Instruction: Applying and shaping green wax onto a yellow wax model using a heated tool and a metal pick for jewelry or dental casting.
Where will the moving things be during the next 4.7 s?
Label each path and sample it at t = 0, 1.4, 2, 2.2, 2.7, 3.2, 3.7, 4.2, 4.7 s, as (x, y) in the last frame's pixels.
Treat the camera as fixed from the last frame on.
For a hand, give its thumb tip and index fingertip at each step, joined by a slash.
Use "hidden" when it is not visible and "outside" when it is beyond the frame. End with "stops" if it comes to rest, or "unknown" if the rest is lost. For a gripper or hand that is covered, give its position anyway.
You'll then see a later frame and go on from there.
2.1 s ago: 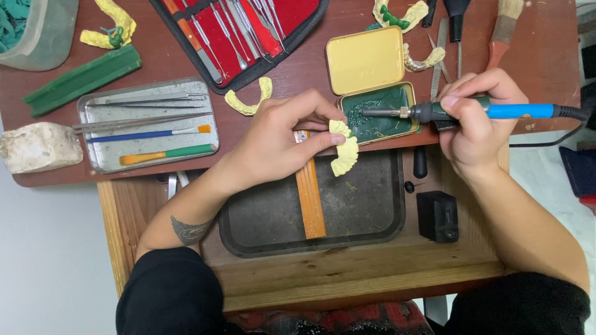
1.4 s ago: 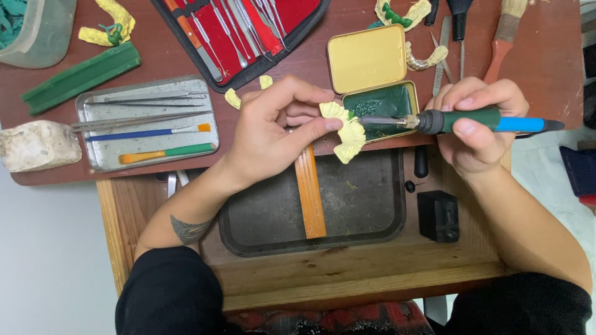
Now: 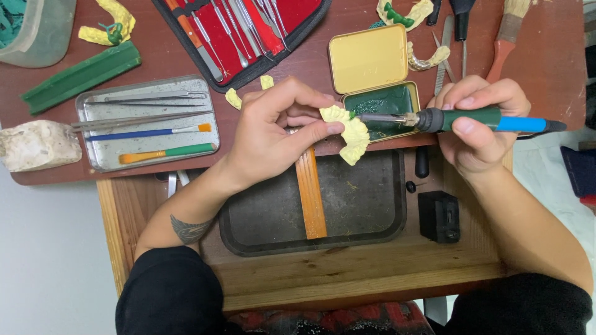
yellow dental arch model with green wax tooth: (354, 132) (351, 132) (352, 132) (353, 132) (352, 132) (352, 133) (346, 131) (343, 131) (341, 127)
blue and green soldering iron: (458, 121) (458, 122) (458, 120) (459, 121) (459, 121) (459, 122) (469, 112) stops
right hand: (458, 120)/(467, 108) (458, 121)/(467, 106) (457, 120)/(466, 107) (457, 122)/(467, 107) (458, 121)/(467, 108) (459, 121)/(469, 108) (478, 111)/(483, 99) (481, 108)/(483, 97) (481, 105)/(479, 96)

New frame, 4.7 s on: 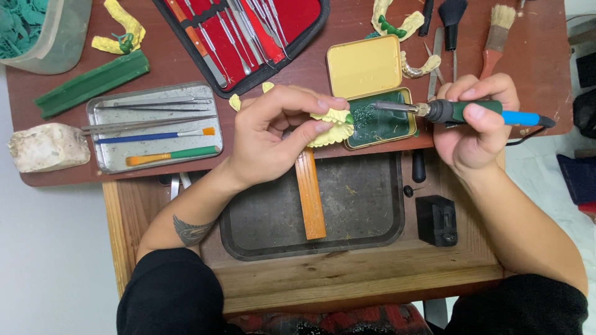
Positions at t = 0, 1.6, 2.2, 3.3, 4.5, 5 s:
yellow dental arch model with green wax tooth: (338, 128) (345, 128) (348, 123) (338, 105) (345, 105) (336, 117)
flat metal wax carving tool: (435, 63) (435, 63) (435, 63) (435, 63) (433, 62) (452, 61)
left hand: (328, 125)/(326, 110) (325, 115)/(321, 93) (327, 115)/(322, 92) (314, 94)/(311, 70) (349, 138)/(349, 74) (337, 152)/(343, 87)

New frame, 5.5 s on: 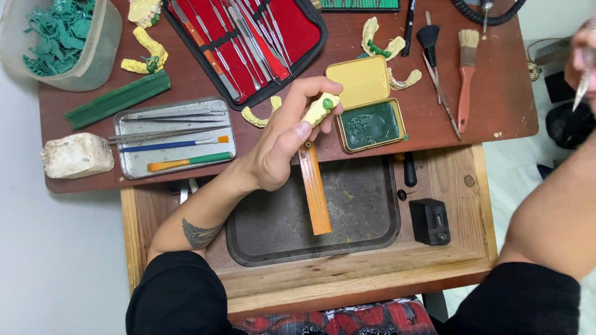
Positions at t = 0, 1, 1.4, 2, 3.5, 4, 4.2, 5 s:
yellow dental arch model with green wax tooth: (319, 110) (335, 169) (340, 170) (338, 172) (336, 170) stops
flat metal wax carving tool: (584, 82) (426, 192) (422, 195) (415, 193) (408, 185) (406, 191) (406, 192) (389, 188)
left hand: (307, 129)/(338, 93) (326, 218)/(339, 137) (330, 220)/(342, 141) (326, 219)/(341, 142) (331, 216)/(337, 139) (332, 218)/(338, 140) (332, 217)/(338, 140) (331, 212)/(337, 136)
right hand: (574, 44)/(575, 51) (390, 189)/(410, 186) (378, 195)/(402, 197) (371, 187)/(394, 193) (374, 182)/(397, 191) (366, 184)/(391, 194) (365, 185)/(389, 195) (367, 186)/(382, 190)

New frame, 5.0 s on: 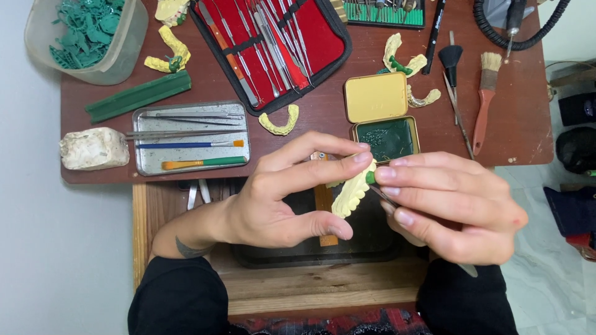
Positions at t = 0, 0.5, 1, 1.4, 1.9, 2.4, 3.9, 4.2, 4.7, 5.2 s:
flat metal wax carving tool: (423, 230) (443, 227) (442, 232) (442, 234) (446, 240) (443, 237) (455, 218) (453, 226) (452, 227) (436, 237)
left hand: (348, 233)/(361, 159) (347, 236)/(360, 161) (351, 240)/(360, 164) (352, 238)/(359, 165) (357, 242)/(360, 164) (356, 241)/(358, 162) (356, 237)/(357, 161) (357, 237)/(359, 161) (356, 234)/(359, 162) (349, 243)/(359, 163)
right hand: (386, 210)/(400, 215) (392, 202)/(415, 214) (385, 206)/(410, 219) (384, 207)/(409, 218) (386, 216)/(412, 222) (381, 208)/(405, 217) (394, 207)/(422, 205) (388, 204)/(415, 208) (389, 208)/(415, 212) (381, 211)/(404, 220)

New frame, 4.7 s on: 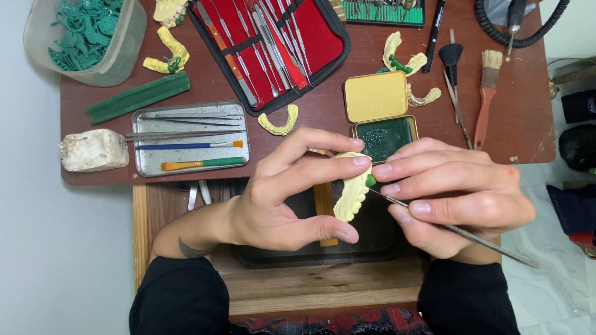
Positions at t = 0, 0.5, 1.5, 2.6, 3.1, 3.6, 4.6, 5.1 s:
yellow dental arch model with green wax tooth: (354, 188) (351, 193) (348, 189) (352, 186) (353, 184) (362, 197) (359, 185) (343, 203)
flat metal wax carving tool: (453, 228) (436, 238) (449, 238) (466, 248) (467, 237) (462, 240) (447, 242) (450, 239)
left hand: (355, 235)/(358, 162) (349, 243)/(358, 163) (345, 221)/(361, 171) (354, 202)/(353, 195) (347, 202)/(349, 196) (333, 213)/(356, 195) (307, 197)/(347, 158) (331, 189)/(355, 166)
right hand: (388, 209)/(415, 213) (381, 211)/(404, 220) (385, 214)/(405, 220) (399, 228)/(426, 227) (396, 230)/(422, 226) (396, 236)/(417, 231) (380, 212)/(409, 214) (385, 219)/(415, 216)

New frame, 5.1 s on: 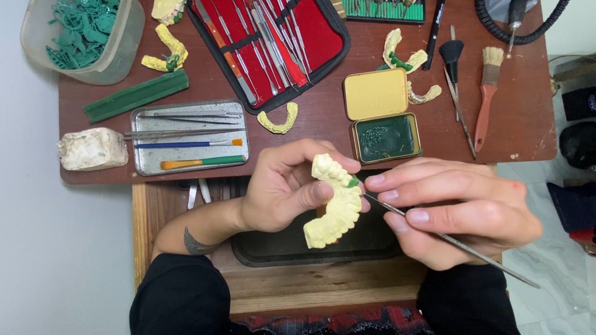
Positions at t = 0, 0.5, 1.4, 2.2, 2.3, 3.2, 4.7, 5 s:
yellow dental arch model with green wax tooth: (343, 203) (345, 209) (331, 207) (335, 206) (335, 206) (333, 211) (331, 215) (329, 215)
flat metal wax carving tool: (450, 239) (450, 246) (442, 233) (441, 235) (439, 237) (421, 247) (423, 252) (413, 250)
left hand: (330, 189)/(354, 166) (336, 200)/(349, 167) (339, 186)/(357, 163) (340, 185)/(350, 167) (341, 185)/(349, 169) (343, 188)/(353, 174) stops
right hand: (385, 219)/(415, 217) (386, 224)/(418, 221) (372, 229)/(395, 223) (368, 221)/(392, 223) (366, 220)/(391, 225) (368, 234)/(389, 235) (374, 238)/(387, 238) (374, 237)/(386, 240)

